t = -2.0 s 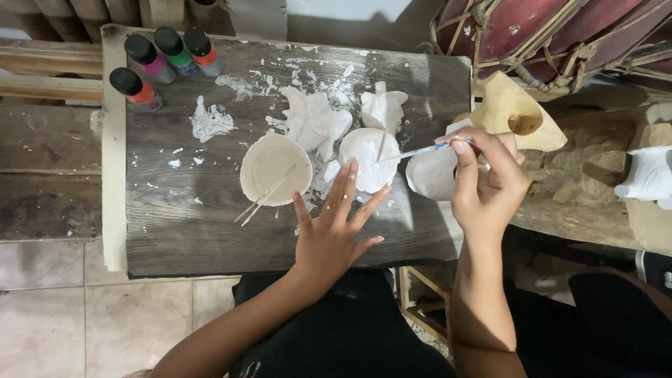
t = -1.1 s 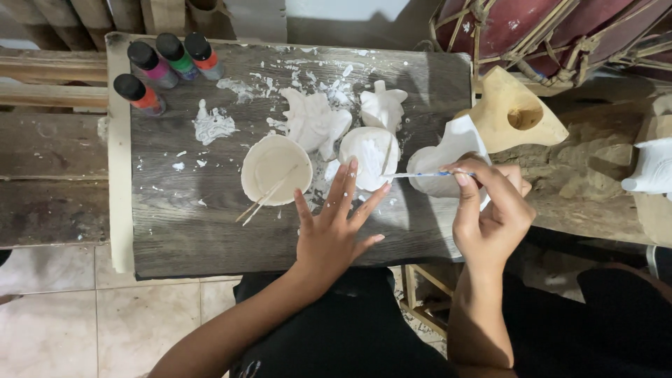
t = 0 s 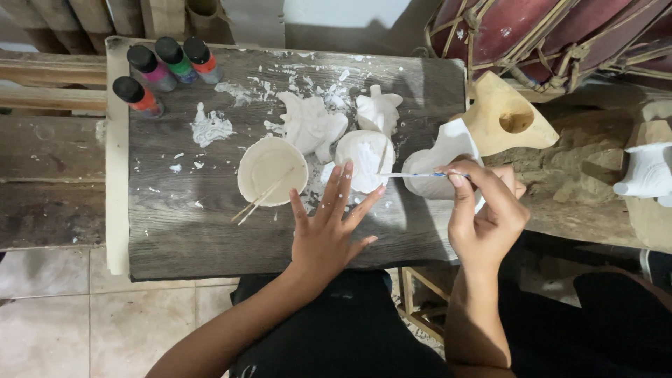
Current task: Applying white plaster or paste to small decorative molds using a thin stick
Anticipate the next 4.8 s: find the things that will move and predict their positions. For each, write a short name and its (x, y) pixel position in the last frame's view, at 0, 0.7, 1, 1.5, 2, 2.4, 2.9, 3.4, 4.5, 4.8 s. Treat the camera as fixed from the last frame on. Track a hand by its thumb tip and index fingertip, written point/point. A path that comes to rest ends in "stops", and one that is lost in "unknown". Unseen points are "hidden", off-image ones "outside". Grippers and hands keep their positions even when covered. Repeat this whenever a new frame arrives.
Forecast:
thin blue-handled paintbrush: (422, 174) (422, 190) (422, 189) (360, 184) (269, 160) (263, 160) (397, 177) (424, 147) (412, 129) (408, 130)
left hand: (373, 238)/(386, 189) (372, 239)/(385, 191) (369, 235)/(387, 191) (284, 219)/(222, 165) (282, 212)/(223, 129) (269, 207)/(228, 124) (281, 235)/(250, 129) (344, 245)/(364, 177) (359, 241)/(359, 170) (356, 242)/(360, 171)
right hand: (450, 168)/(446, 167) (449, 186)/(440, 188) (453, 185)/(447, 186) (409, 186)/(401, 179) (274, 162)/(262, 162) (278, 160)/(257, 164) (437, 181)/(436, 175) (466, 146)/(460, 144) (444, 129)/(439, 125) (437, 130)/(429, 128)

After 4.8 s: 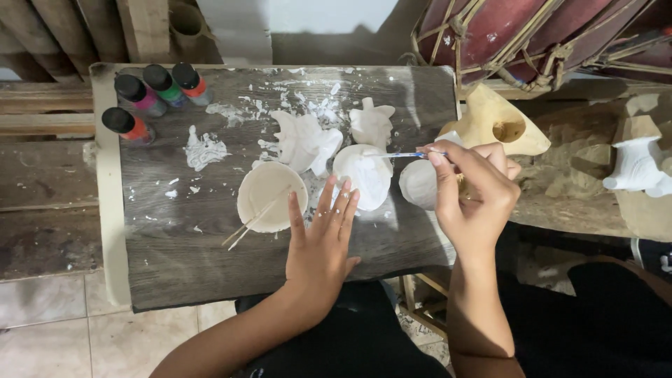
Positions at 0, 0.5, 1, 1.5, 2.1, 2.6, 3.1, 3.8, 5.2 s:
thin blue-handled paintbrush: (405, 154) (400, 160) (406, 150) (401, 160) (418, 159) (422, 177) (415, 197) (263, 191) (435, 176)
left hand: (358, 259)/(358, 190) (356, 260)/(357, 192) (350, 258)/(357, 194) (350, 259)/(356, 196) (349, 260)/(357, 196) (349, 261)/(355, 196) (344, 266)/(328, 189) (254, 264)/(233, 188) (357, 237)/(339, 170)
right hand: (434, 153)/(426, 151) (431, 157)/(424, 156) (431, 146)/(429, 143) (428, 154)/(422, 149) (445, 153)/(445, 149) (450, 171)/(445, 171) (462, 198)/(456, 193) (271, 191)/(256, 196) (475, 176)/(467, 169)

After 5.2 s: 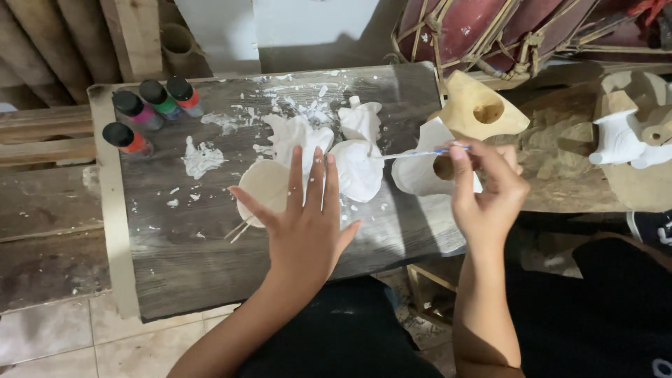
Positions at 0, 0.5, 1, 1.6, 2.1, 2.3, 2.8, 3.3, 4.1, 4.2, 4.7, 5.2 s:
thin blue-handled paintbrush: (420, 153) (421, 161) (422, 156) (429, 165) (429, 173) (428, 175) (426, 169) (430, 161) (433, 151) (436, 151) (298, 177) (261, 177)
left hand: (354, 223)/(331, 156) (367, 200)/(331, 149) (365, 204)/(334, 154) (364, 203)/(336, 154) (364, 204)/(337, 156) (364, 204)/(338, 157) (364, 205)/(337, 157) (359, 205)/(336, 158) (361, 209)/(335, 160) (365, 212)/(334, 155) (297, 267)/(234, 175) (273, 257)/(222, 165)
right hand: (457, 149)/(450, 144) (449, 155)/(440, 156) (451, 150)/(440, 150) (457, 159)/(447, 158) (458, 168)/(447, 171) (456, 171)/(445, 172) (456, 166)/(447, 165) (459, 156)/(447, 157) (466, 151)/(468, 143) (474, 144)/(466, 141) (319, 175)/(310, 171) (264, 183)/(256, 181)

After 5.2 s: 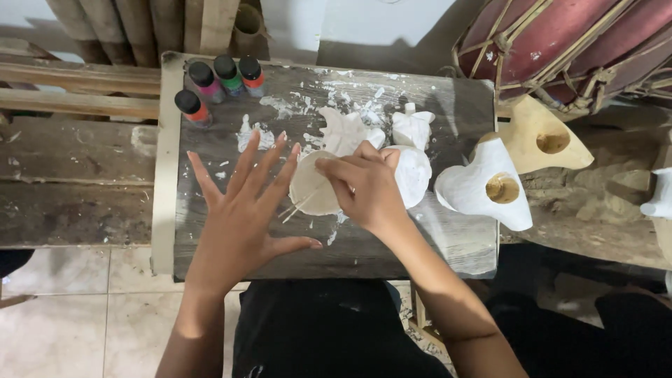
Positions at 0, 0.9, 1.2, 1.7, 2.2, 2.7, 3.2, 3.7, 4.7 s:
thin blue-handled paintbrush: (321, 167) (498, 165) (482, 162) (484, 176) (482, 158) (480, 164) (487, 168) (493, 178) (490, 186)
left hand: (322, 245)/(299, 149) (393, 223)/(369, 134) (421, 234)/(385, 143) (402, 189)/(406, 159) (415, 203)/(383, 160) stops
right hand: (323, 173)/(315, 170) (548, 164)/(549, 158) (518, 161)/(508, 159) (515, 174)/(503, 176) (513, 157)/(505, 153) (514, 161)/(499, 162) (517, 168)/(510, 164) (527, 177)/(519, 176) (523, 188)/(514, 184)

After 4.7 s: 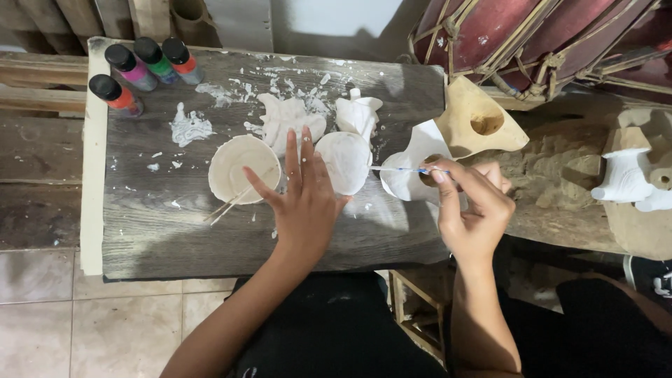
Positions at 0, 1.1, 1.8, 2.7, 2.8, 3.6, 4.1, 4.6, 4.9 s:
thin blue-handled paintbrush: (407, 169) (381, 175) (378, 167) (235, 156) (235, 161) (345, 148) (396, 132) (394, 129) (393, 121)
left hand: (347, 195)/(310, 148) (346, 197)/(311, 153) (343, 199)/(309, 151) (254, 232)/(177, 153) (253, 233)/(180, 153) (277, 220)/(221, 139) (334, 223)/(320, 166) (346, 199)/(310, 139) (344, 195)/(317, 151)
right hand: (438, 170)/(431, 166) (413, 175)/(401, 175) (410, 163)/(397, 166) (238, 162)/(231, 159) (240, 163)/(230, 165) (384, 145)/(376, 139) (428, 128)/(424, 123) (423, 124)/(416, 120) (422, 116)/(416, 110)

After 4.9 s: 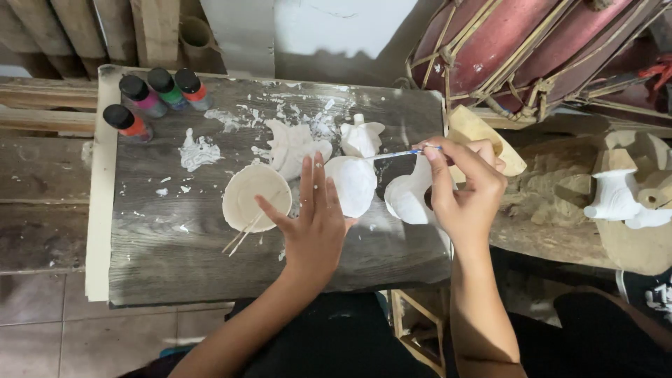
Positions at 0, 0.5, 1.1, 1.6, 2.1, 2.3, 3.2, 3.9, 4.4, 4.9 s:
thin blue-handled paintbrush: (403, 153) (387, 150) (398, 159) (407, 160) (410, 162) (410, 169) (361, 172) (358, 192) (356, 192) (379, 210)
left hand: (351, 219)/(327, 177) (349, 220)/(327, 175) (327, 190)/(326, 174) (321, 190)/(324, 176) (347, 220)/(328, 176) stops
right hand: (431, 149)/(425, 144) (410, 144)/(401, 143) (426, 151)/(417, 152) (434, 156)/(429, 152) (441, 156)/(429, 155) (440, 164)/(432, 162) (387, 164)/(382, 161) (383, 185)/(377, 184) (379, 181)/(371, 180) (406, 205)/(400, 201)

